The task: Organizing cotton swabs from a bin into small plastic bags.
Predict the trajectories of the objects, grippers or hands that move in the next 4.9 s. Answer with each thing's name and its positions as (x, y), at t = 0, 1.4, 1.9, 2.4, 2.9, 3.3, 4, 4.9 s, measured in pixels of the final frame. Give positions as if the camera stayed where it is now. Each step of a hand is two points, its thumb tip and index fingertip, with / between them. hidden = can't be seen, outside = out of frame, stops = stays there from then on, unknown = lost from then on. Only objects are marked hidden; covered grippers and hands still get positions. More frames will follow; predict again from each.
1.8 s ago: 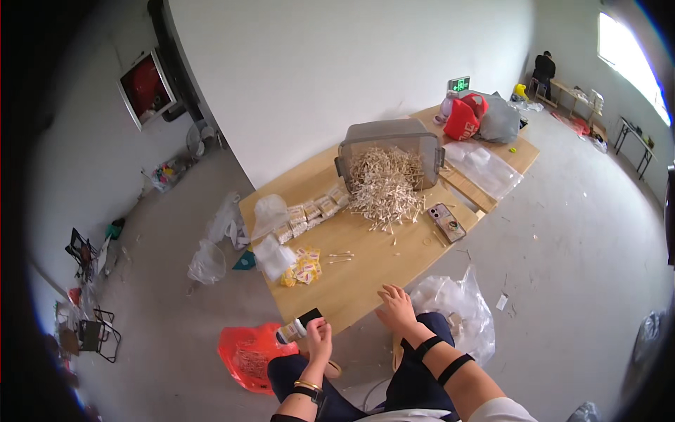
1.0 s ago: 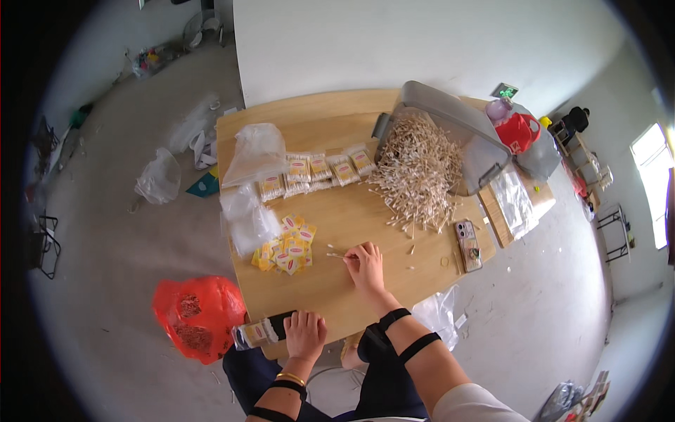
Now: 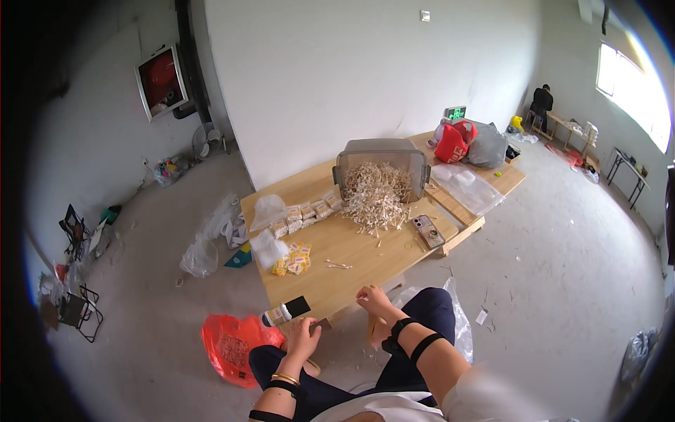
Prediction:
left hand: (321, 327)/(316, 321) (340, 291)/(336, 273) (343, 290)/(333, 269) stops
right hand: (358, 298)/(360, 295) (368, 240)/(367, 239) (369, 253)/(368, 248) (354, 272)/(352, 269) (359, 270)/(358, 266) (365, 268)/(364, 264) (358, 258)/(353, 253) (369, 245)/(367, 246)

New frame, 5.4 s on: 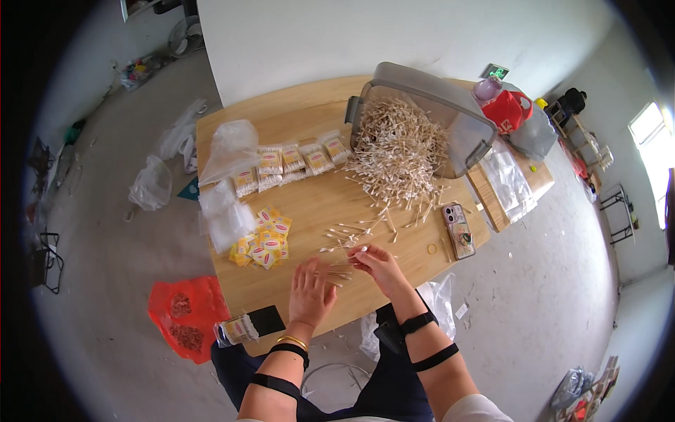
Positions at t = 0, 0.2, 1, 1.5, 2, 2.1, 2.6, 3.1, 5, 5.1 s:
right hand: (358, 252)/(351, 250) (347, 256)/(341, 256) (356, 257)/(353, 251) (412, 252)/(416, 246) (373, 253)/(375, 248) (376, 256)/(377, 252) (382, 265)/(384, 263) (381, 272)/(382, 271) (355, 263)/(356, 256) (359, 263)/(361, 256)

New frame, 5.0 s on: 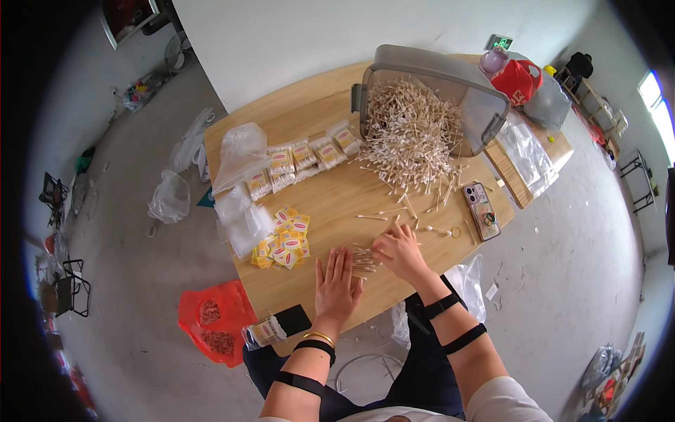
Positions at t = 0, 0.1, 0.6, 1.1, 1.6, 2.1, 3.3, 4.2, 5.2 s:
small bunch of wooden cotton swabs: (362, 260) (363, 259) (363, 259) (362, 260) (361, 261) (348, 267) (348, 274) stops
right hand: (378, 253)/(379, 246) (382, 253)/(383, 246) (382, 252)/(385, 249) (385, 248)/(386, 244) (380, 254)/(377, 244) (357, 251)/(354, 240) (377, 259)/(377, 245) (374, 261)/(370, 252) (380, 277)/(377, 265)

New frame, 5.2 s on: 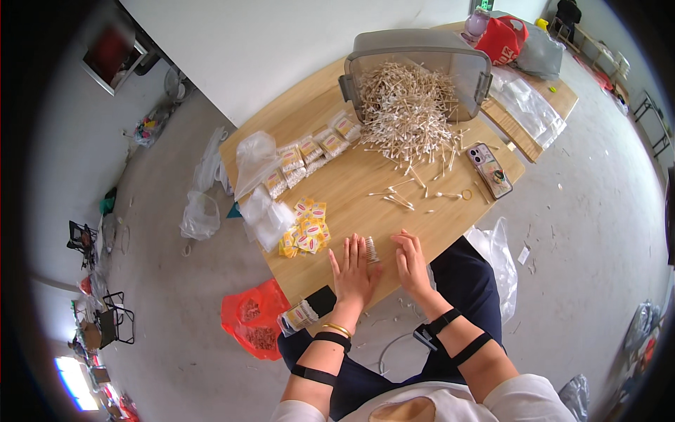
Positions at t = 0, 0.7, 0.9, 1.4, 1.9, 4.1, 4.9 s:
small bunch of wooden cotton swabs: (366, 251) (361, 254) (357, 256) (361, 257) (362, 256) (310, 309) hidden
left hand: (380, 267)/(360, 239) (361, 268)/(335, 244) (368, 268)/(338, 246) (377, 270)/(353, 246) (370, 271)/(343, 254) (286, 305)/(296, 310) (306, 308)/(303, 307)
right hand: (399, 250)/(395, 239) (370, 276)/(375, 239) (361, 272)/(367, 236) (359, 274)/(361, 241) (365, 270)/(366, 237) (318, 323)/(312, 289) (317, 312)/(308, 301)

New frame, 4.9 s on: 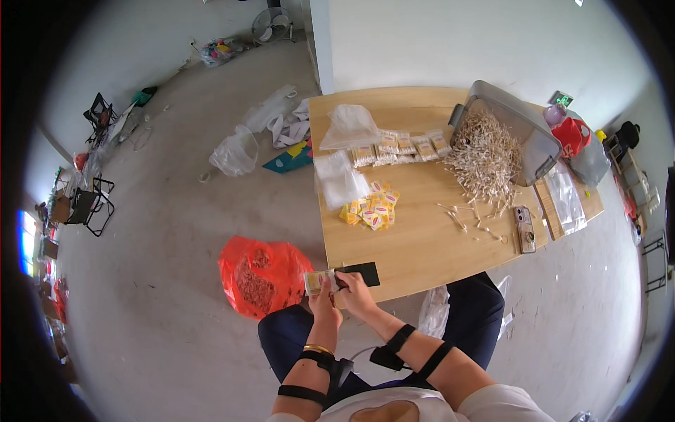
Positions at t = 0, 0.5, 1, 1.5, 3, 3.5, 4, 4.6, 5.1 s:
small clear plastic bag with yellow label: (320, 282) (315, 279) (287, 290) (383, 349) (479, 370) (477, 347) (453, 321) (431, 284) (423, 279)
left hand: (326, 279)/(321, 277) (319, 276)/(317, 276) (289, 288)/(288, 277) (353, 348)/(354, 311) (458, 339)/(462, 323) (459, 334)/(456, 314) (433, 300)/(431, 291) (411, 268)/(411, 265) (413, 271)/(408, 271)
right hand: (341, 285)/(336, 272) (336, 292)/(324, 286) (310, 295)/(314, 285) (402, 322)/(401, 315) (491, 337)/(493, 330) (473, 315)/(465, 307) (454, 294)/(445, 289) (434, 266)/(431, 265) (419, 270)/(420, 268)

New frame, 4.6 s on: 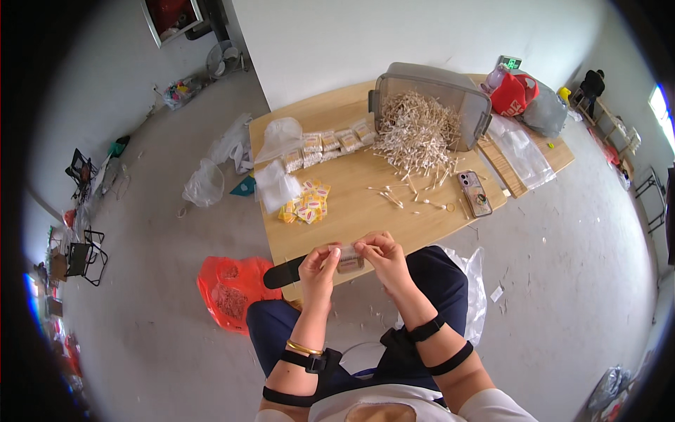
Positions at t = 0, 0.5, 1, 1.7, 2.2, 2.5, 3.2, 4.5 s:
small clear plastic bag with yellow label: (349, 260) (352, 261) (352, 258) (351, 266) (357, 275) (363, 288) (359, 301) (357, 148)
left hand: (335, 250)/(336, 248) (346, 255)/(342, 256) (346, 252)/(344, 256) (347, 260)/(338, 264) (369, 287)/(364, 280) (362, 310)/(358, 296) (346, 332)/(338, 317) (307, 264)/(303, 261)
right hand: (357, 244)/(355, 244) (354, 254)/(356, 251) (359, 248)/(357, 248) (354, 258)/(363, 260) (375, 261)/(373, 260) (396, 274)/(391, 271) (382, 287)/(375, 279) (363, 150)/(363, 156)

